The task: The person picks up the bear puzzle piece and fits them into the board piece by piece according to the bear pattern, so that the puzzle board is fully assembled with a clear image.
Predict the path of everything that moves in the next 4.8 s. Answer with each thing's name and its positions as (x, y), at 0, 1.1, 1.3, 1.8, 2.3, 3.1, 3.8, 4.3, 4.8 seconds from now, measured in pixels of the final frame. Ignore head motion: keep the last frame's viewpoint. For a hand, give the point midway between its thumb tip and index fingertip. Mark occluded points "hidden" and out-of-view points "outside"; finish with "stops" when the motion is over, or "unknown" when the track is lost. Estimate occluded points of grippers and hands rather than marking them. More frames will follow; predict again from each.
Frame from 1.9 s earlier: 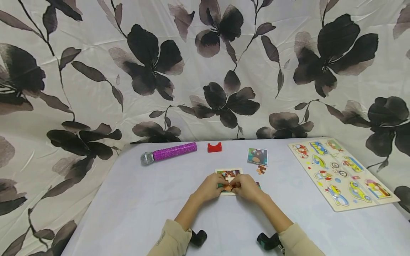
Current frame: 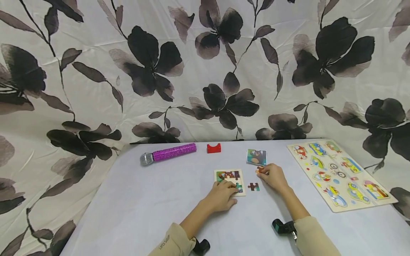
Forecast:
orange and brown puzzle piece: (259, 171) (245, 160) (239, 163) (228, 179) stops
right hand: (253, 173) (241, 155) (232, 159) (222, 174) (220, 177) (220, 178) (222, 178) stops

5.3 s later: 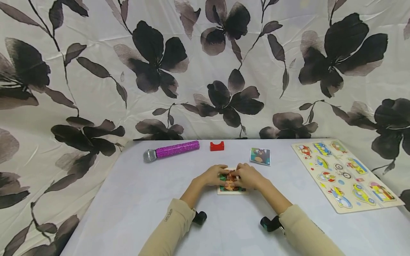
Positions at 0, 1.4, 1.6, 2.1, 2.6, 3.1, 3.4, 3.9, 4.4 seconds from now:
dark brown and teal puzzle piece: (256, 187) (256, 187) (257, 184) (252, 166) (249, 160) (250, 158) (247, 158) stops
right hand: (225, 180) (236, 175) (246, 183) (246, 165) (243, 158) stops

